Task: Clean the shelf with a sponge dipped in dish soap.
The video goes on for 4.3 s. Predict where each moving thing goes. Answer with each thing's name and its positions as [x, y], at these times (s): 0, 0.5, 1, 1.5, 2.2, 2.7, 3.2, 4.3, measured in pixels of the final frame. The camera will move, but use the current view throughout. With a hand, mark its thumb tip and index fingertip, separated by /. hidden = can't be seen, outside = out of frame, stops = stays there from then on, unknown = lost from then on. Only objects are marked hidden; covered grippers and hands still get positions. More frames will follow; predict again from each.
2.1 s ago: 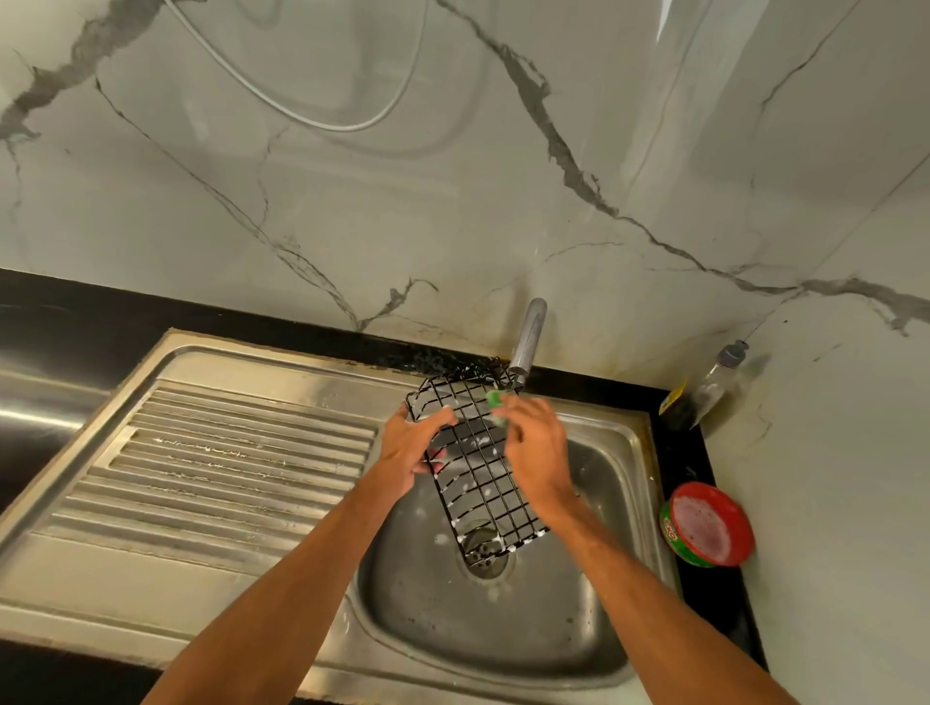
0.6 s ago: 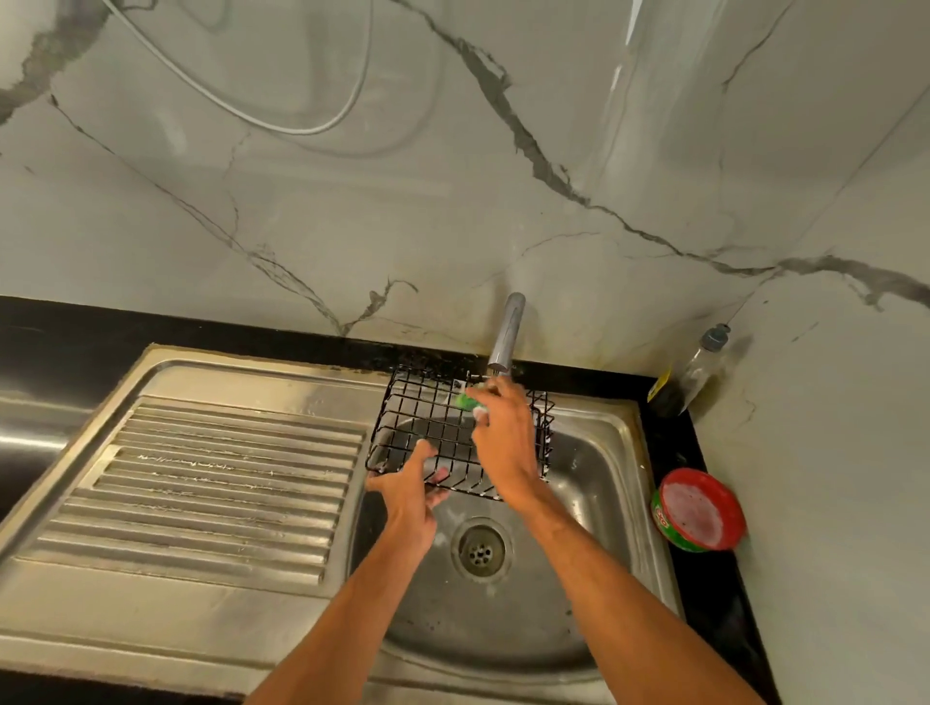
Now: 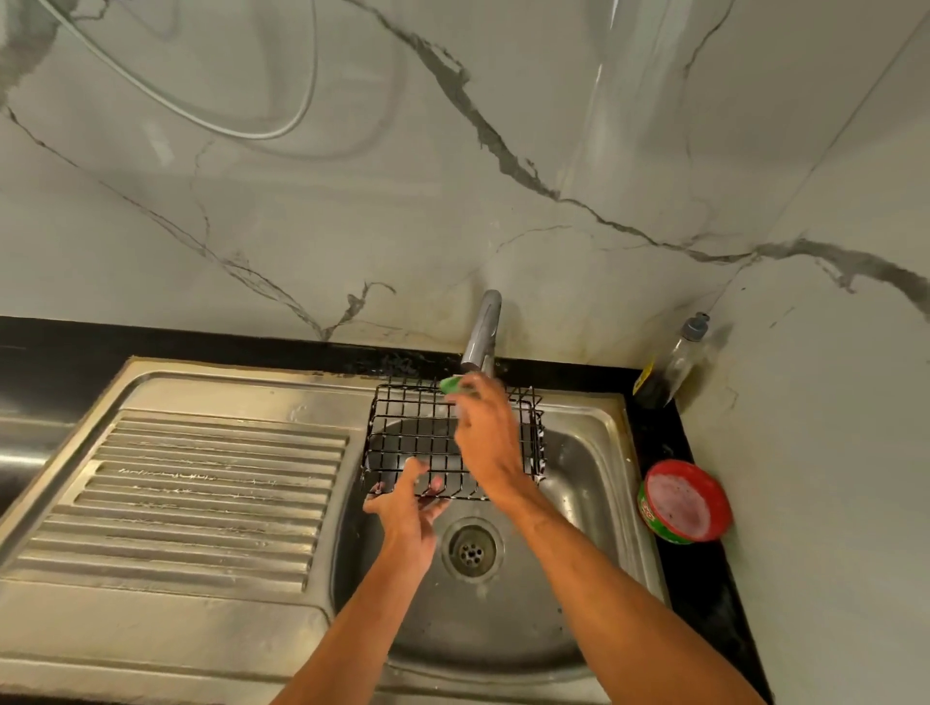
black wire basket shelf: [453, 440] [428, 433] [421, 428] [420, 433] [427, 447] [443, 472] [438, 500] [468, 493]
green sponge: [452, 385] [481, 394] [457, 414] [431, 441] [470, 469] [466, 434] [459, 434] [478, 401]
left hand: [435, 469]/[398, 477] [414, 455]/[384, 463] [407, 453]/[380, 462] [400, 452]/[377, 464] [401, 474]/[380, 483] [413, 497]/[371, 489] [376, 497]/[386, 484] [419, 460]/[441, 476]
right hand: [465, 413]/[447, 392] [489, 420]/[475, 384] [480, 440]/[459, 414] [452, 477]/[425, 446] [500, 494]/[470, 467] [485, 438]/[468, 418] [460, 429]/[451, 417] [482, 406]/[473, 394]

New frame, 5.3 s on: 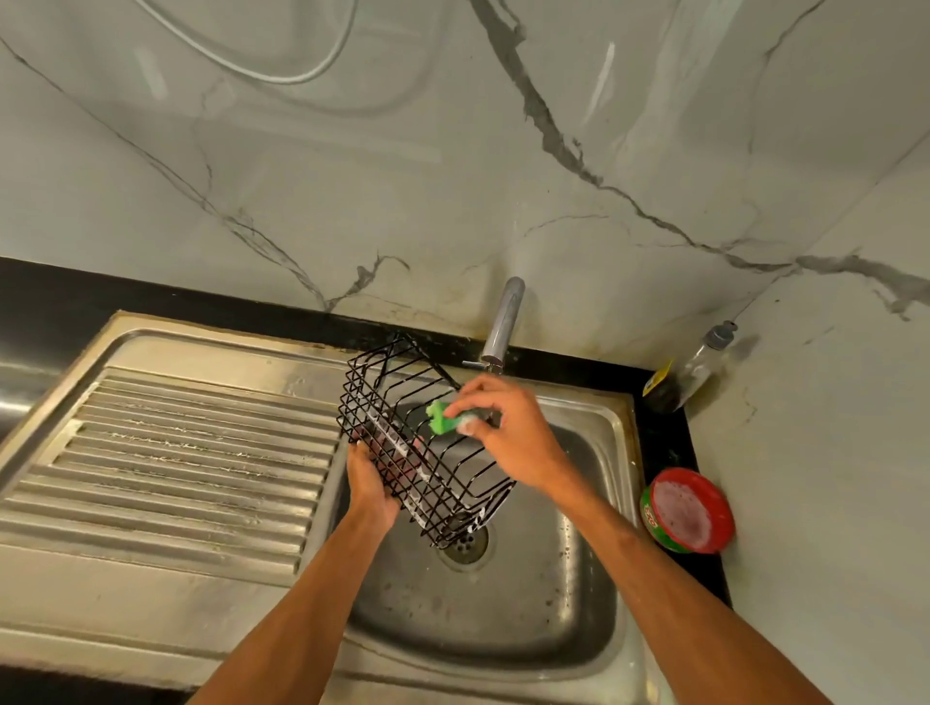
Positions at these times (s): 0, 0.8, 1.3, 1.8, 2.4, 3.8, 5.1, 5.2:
black wire basket shelf: [423, 440] [390, 430] [426, 449] [497, 493] [477, 506] [488, 456] [477, 442] [478, 439]
green sponge: [443, 419] [449, 459] [527, 439] [514, 439] [442, 535] [447, 408] [457, 456] [476, 439]
left hand: [369, 436]/[395, 434] [335, 443]/[363, 435] [371, 469]/[395, 459] [412, 482]/[407, 485] [464, 476]/[424, 484] [456, 455]/[443, 414] [448, 449]/[425, 414] [446, 450]/[425, 414]
right hand: [464, 423]/[450, 409] [468, 475]/[449, 457] [520, 447]/[512, 420] [508, 459]/[495, 442] [464, 548]/[427, 525] [450, 426]/[445, 407] [467, 458]/[452, 454] [483, 451]/[472, 436]

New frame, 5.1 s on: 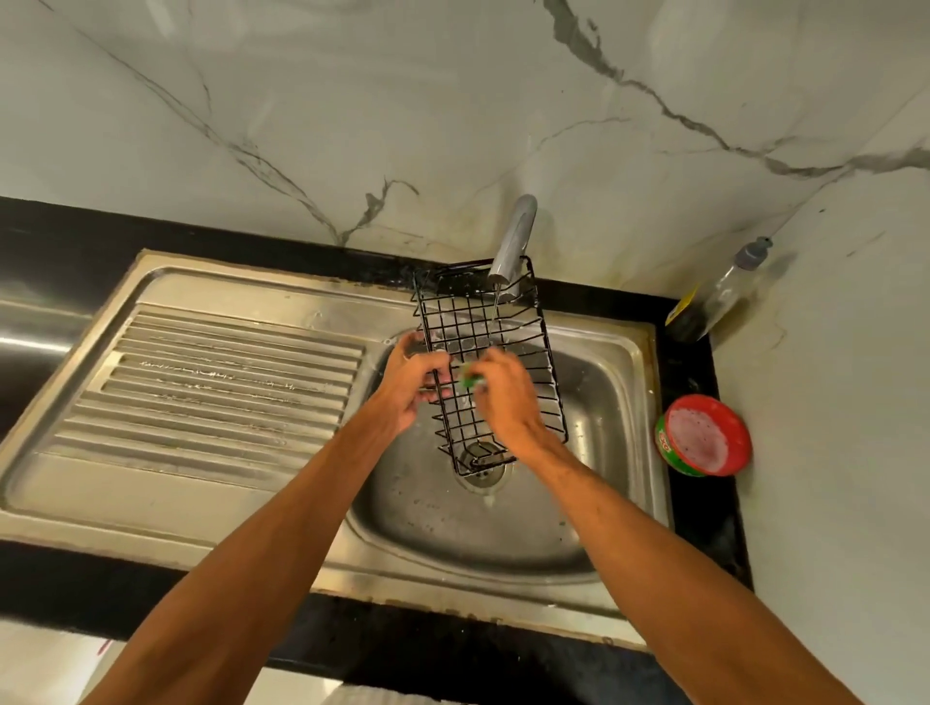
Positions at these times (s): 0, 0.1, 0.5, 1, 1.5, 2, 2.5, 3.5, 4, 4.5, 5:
black wire basket shelf: [488, 366] [489, 364] [493, 352] [508, 368] [512, 395] [518, 402] [515, 395] [501, 398] [425, 380] [449, 384] [439, 373]
green sponge: [469, 381] [489, 365] [471, 357] [472, 343] [497, 308] [480, 303] [463, 308] [491, 302] [464, 328] [487, 348] [497, 327]
left hand: [459, 372]/[437, 341] [457, 373]/[438, 341] [457, 367]/[443, 335] [475, 374]/[454, 342] [475, 395]/[458, 355] [483, 401]/[448, 327] [476, 398]/[444, 325] [474, 375]/[428, 315] [435, 307]/[403, 269] [467, 314]/[439, 266] [456, 306]/[420, 261]
right hand: [479, 383]/[465, 379] [495, 376]/[485, 362] [483, 365]/[466, 353] [473, 356]/[468, 339] [496, 319]/[494, 303] [477, 311]/[487, 303] [463, 323]/[468, 307] [485, 313]/[492, 301] [476, 342]/[465, 326] [490, 356]/[487, 353] [496, 335]/[492, 328]

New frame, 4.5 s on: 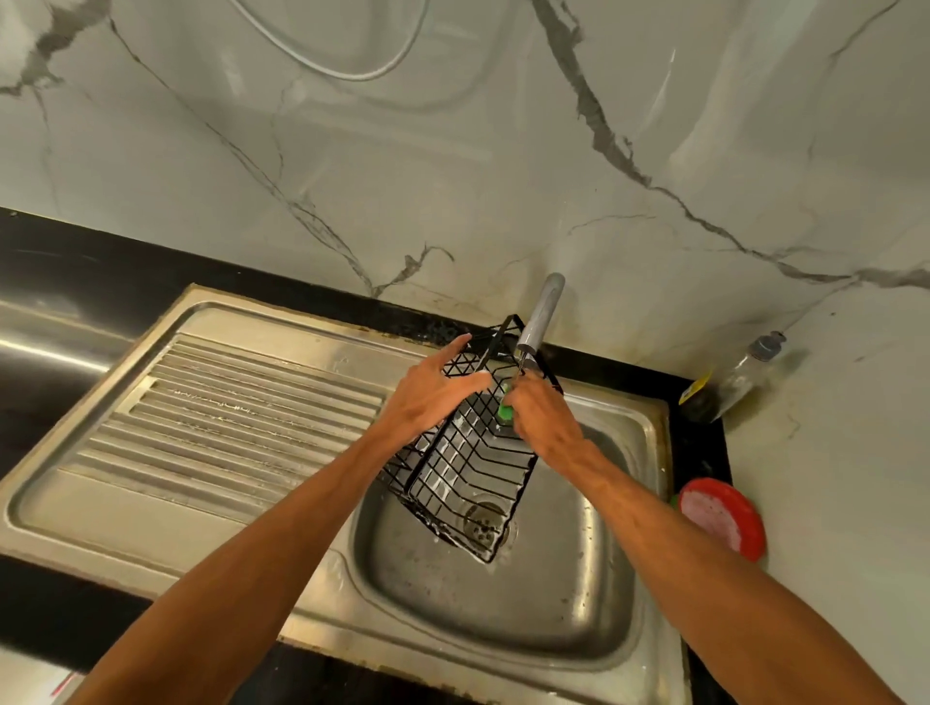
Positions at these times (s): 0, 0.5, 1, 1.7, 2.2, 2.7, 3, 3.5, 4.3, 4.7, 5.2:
black wire basket shelf: [468, 443] [460, 431] [456, 423] [473, 405] [466, 398] [459, 386] [467, 382] [447, 385] [437, 395] [440, 395] [489, 420]
green sponge: [506, 410] [517, 391] [503, 408] [486, 444] [470, 432] [470, 476] [450, 469] [496, 458] [544, 464] [510, 450] [579, 430]
left hand: [493, 378]/[469, 330] [484, 369]/[452, 324] [474, 366]/[440, 318] [453, 376]/[420, 323] [423, 387]/[393, 353] [413, 380]/[378, 347] [421, 378]/[388, 336] [407, 379]/[370, 339] [390, 395]/[345, 368] [431, 429]/[409, 423] [427, 424]/[418, 398]
right hand: [507, 419]/[505, 415] [515, 399]/[512, 391] [505, 415]/[496, 407] [495, 454]/[484, 439] [477, 443]/[468, 434] [476, 473]/[466, 463] [463, 464]/[453, 454] [512, 453]/[502, 443] [549, 470]/[548, 448] [504, 445]/[519, 424] [569, 436]/[583, 401]

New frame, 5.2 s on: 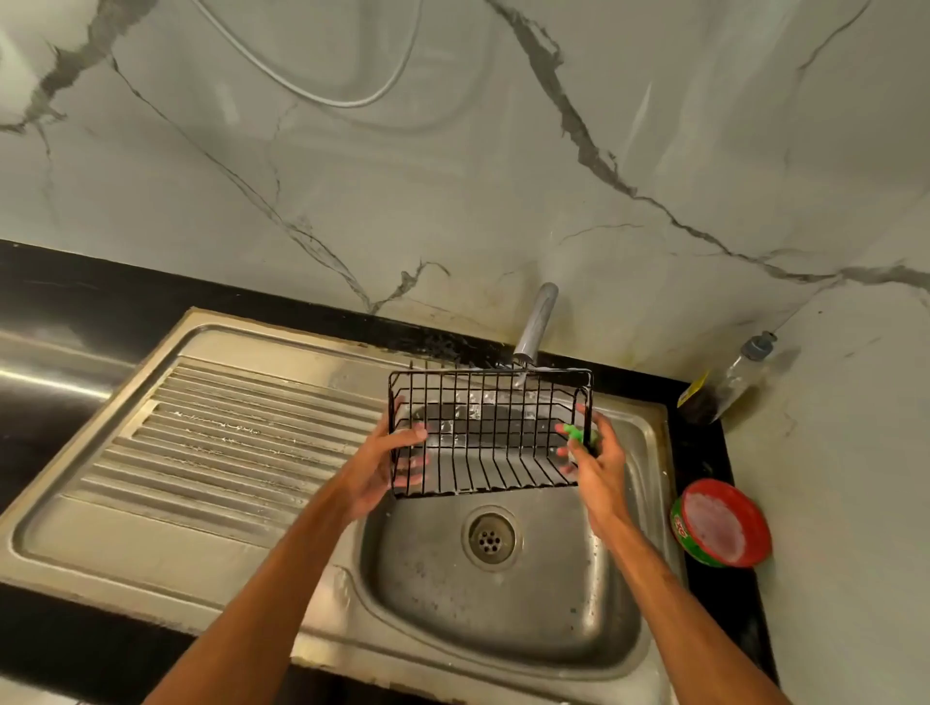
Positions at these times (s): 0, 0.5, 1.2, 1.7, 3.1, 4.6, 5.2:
black wire basket shelf: [490, 430] [502, 422] [527, 431] [525, 407] [497, 410] [548, 425] [504, 441]
green sponge: [578, 436] [523, 447] [498, 461] [467, 446] [539, 448] [458, 478] [570, 531]
left hand: [429, 436]/[419, 411] [431, 420]/[432, 401] [455, 422]/[453, 402] [450, 416]/[452, 397] [425, 417]/[418, 393] [458, 393]/[473, 400] [425, 427]/[437, 431]
right hand: [569, 442]/[582, 408] [531, 465]/[528, 419] [509, 456]/[500, 448] [473, 447]/[461, 439] [551, 465]/[537, 433] [478, 473]/[456, 472] [577, 536]/[569, 510]

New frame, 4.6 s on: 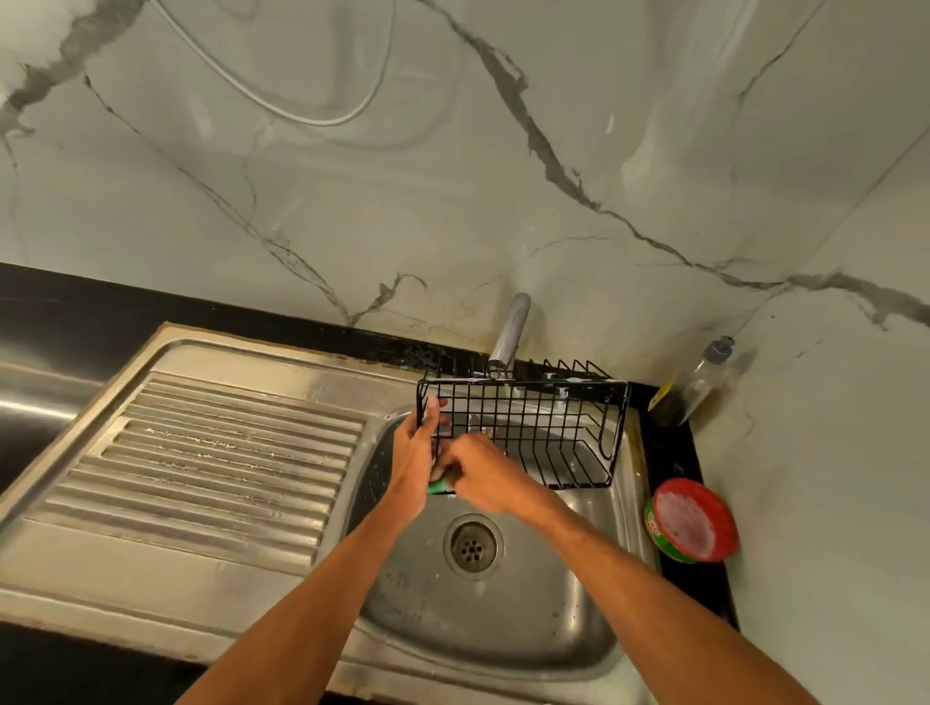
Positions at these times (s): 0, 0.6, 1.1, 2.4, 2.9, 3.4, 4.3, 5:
black wire basket shelf: [523, 429] [481, 446] [482, 464] [473, 436] [485, 437] [480, 436] [467, 432] [465, 438]
green sponge: [437, 484] [547, 532] [524, 488] [473, 499] [441, 488] [454, 515] hidden [459, 507]
left hand: [435, 400]/[450, 407] [403, 435]/[415, 439] [456, 500]/[452, 509] [434, 403]/[431, 375] [449, 402]/[444, 377] [439, 400]/[441, 374] [428, 402]/[412, 379] [423, 407]/[410, 382]
right hand: [457, 478]/[435, 477] [554, 536]/[546, 511] [515, 471]/[522, 462] [480, 491]/[467, 482] [445, 487]/[432, 481] [464, 511]/[455, 505] [475, 511]/[465, 496] [477, 511]/[464, 500]

